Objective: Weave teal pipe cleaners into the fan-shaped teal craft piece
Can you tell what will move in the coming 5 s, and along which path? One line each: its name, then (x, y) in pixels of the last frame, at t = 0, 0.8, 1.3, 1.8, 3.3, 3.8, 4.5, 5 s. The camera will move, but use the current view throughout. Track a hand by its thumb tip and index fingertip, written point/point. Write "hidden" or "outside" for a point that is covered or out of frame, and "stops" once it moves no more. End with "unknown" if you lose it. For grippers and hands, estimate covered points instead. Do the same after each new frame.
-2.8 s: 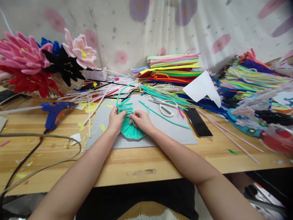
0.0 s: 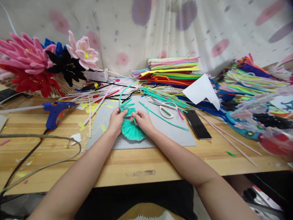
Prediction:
teal fan-shaped pipe cleaner craft piece: (132, 126) (133, 125) (133, 126) (134, 126) (136, 117) (136, 121) (133, 121) (133, 123)
left hand: (130, 110)/(127, 109) (130, 110)/(128, 110) (132, 110)/(128, 109) (131, 111)/(128, 108) (133, 114)/(131, 110) (137, 116)/(134, 111) (130, 109)/(129, 108) (133, 117)/(131, 110)
right hand: (131, 112)/(133, 117) (130, 113)/(131, 118) (130, 112)/(133, 118) (131, 117)/(135, 120) (134, 98)/(136, 99) (133, 106)/(137, 108) (130, 113)/(132, 115) (131, 111)/(132, 113)

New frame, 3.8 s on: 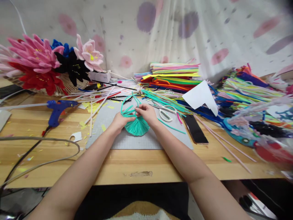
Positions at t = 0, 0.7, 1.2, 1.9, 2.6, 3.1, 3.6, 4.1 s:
teal fan-shaped pipe cleaner craft piece: (136, 123) (133, 122) (133, 124) (132, 123) (130, 125) stops
left hand: (137, 118)/(134, 112) (131, 111)/(129, 110) (133, 118)/(131, 112) (131, 112)/(128, 110) (127, 110)/(123, 108) (129, 109)/(122, 108) (123, 109)/(121, 108) (126, 111)/(124, 111)
right hand: (134, 108)/(138, 110) (131, 114)/(133, 116) (131, 113)/(132, 114) (132, 112)/(134, 113) (125, 112)/(130, 116) (129, 108)/(129, 106) (131, 111)/(131, 111) (131, 112)/(130, 112)

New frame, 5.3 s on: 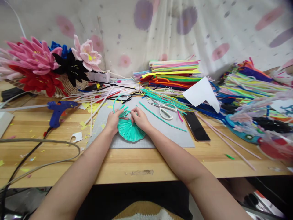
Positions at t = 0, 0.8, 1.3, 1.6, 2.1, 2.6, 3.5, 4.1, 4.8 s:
teal fan-shaped pipe cleaner craft piece: (130, 127) (132, 129) (133, 128) (133, 128) (133, 129) (136, 129) (136, 124) (132, 126) (132, 124)
left hand: (125, 110)/(123, 111) (130, 112)/(127, 112) (130, 112)/(127, 111) (128, 110)/(128, 111) (129, 112)/(126, 111) (133, 113)/(130, 113) (131, 121)/(129, 119) (133, 115)/(132, 113) (134, 116)/(132, 113)

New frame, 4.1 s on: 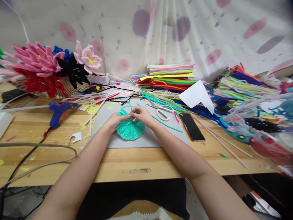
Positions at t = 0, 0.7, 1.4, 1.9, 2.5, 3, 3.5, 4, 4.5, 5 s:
teal fan-shaped pipe cleaner craft piece: (130, 126) (130, 125) (130, 126) (130, 128) (131, 130) (133, 113) (137, 112) (136, 107) (142, 106) (139, 107)
left hand: (132, 115)/(130, 114) (132, 116)/(130, 114) (131, 118)/(127, 116) (128, 121)/(124, 109) (130, 125)/(132, 124) (129, 108)/(118, 104) (137, 113)/(133, 111) (135, 110)/(134, 111) (123, 104)/(123, 105) (135, 111)/(135, 111)
right hand: (129, 113)/(133, 114) (132, 113)/(134, 115) (131, 115)/(134, 116) (134, 119)/(136, 120) (136, 119)/(136, 114) (141, 107)/(148, 104) (142, 111)/(145, 101) (139, 110)/(139, 104) (145, 109)/(144, 105) (141, 109)/(143, 104)

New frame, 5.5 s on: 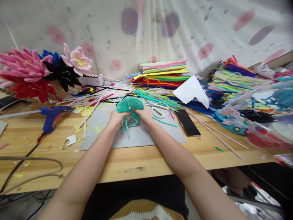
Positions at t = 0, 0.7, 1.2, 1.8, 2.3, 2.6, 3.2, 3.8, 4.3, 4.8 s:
teal fan-shaped pipe cleaner craft piece: (130, 107) (127, 107) (128, 107) (129, 104) (127, 109) (129, 108) (129, 107) (125, 104) (125, 107) (122, 106)
left hand: (133, 113)/(129, 110) (129, 108)/(127, 108) (129, 111)/(129, 111) (124, 109)/(117, 108) (133, 111)/(134, 113) (134, 114)/(133, 116) (134, 116)/(131, 112) (129, 106)/(129, 107) (128, 109)/(128, 110) (127, 108)/(120, 109)
right hand: (131, 109)/(134, 104) (130, 112)/(131, 109) (131, 108)/(132, 108) (133, 109)/(135, 106) (132, 110)/(133, 110) (132, 110)/(135, 111) (132, 110)/(134, 111) (127, 115)/(129, 115) (127, 122)/(131, 123) (130, 111)/(134, 116)

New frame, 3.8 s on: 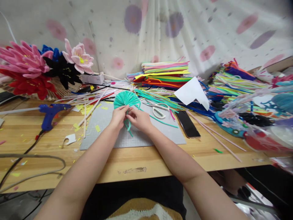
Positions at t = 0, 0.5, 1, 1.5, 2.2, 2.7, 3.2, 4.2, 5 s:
teal fan-shaped pipe cleaner craft piece: (126, 103) (126, 107) (123, 106) (131, 115) (130, 118) (129, 119) (130, 116) (122, 109) (135, 124)
left hand: (131, 106)/(130, 107) (130, 109)/(129, 109) (128, 108)/(122, 109) (127, 107)/(121, 104) (131, 116)/(129, 113) (132, 117)/(130, 113) (131, 112)/(129, 110) (122, 106)/(117, 104) (134, 119)/(131, 114)
right hand: (128, 115)/(130, 115) (128, 122)/(132, 123) (132, 111)/(135, 116) (135, 113)/(134, 108) (132, 117)/(133, 108) (132, 117)/(133, 106) (135, 117)/(136, 108) (132, 108)/(137, 107) (135, 114)/(135, 109)

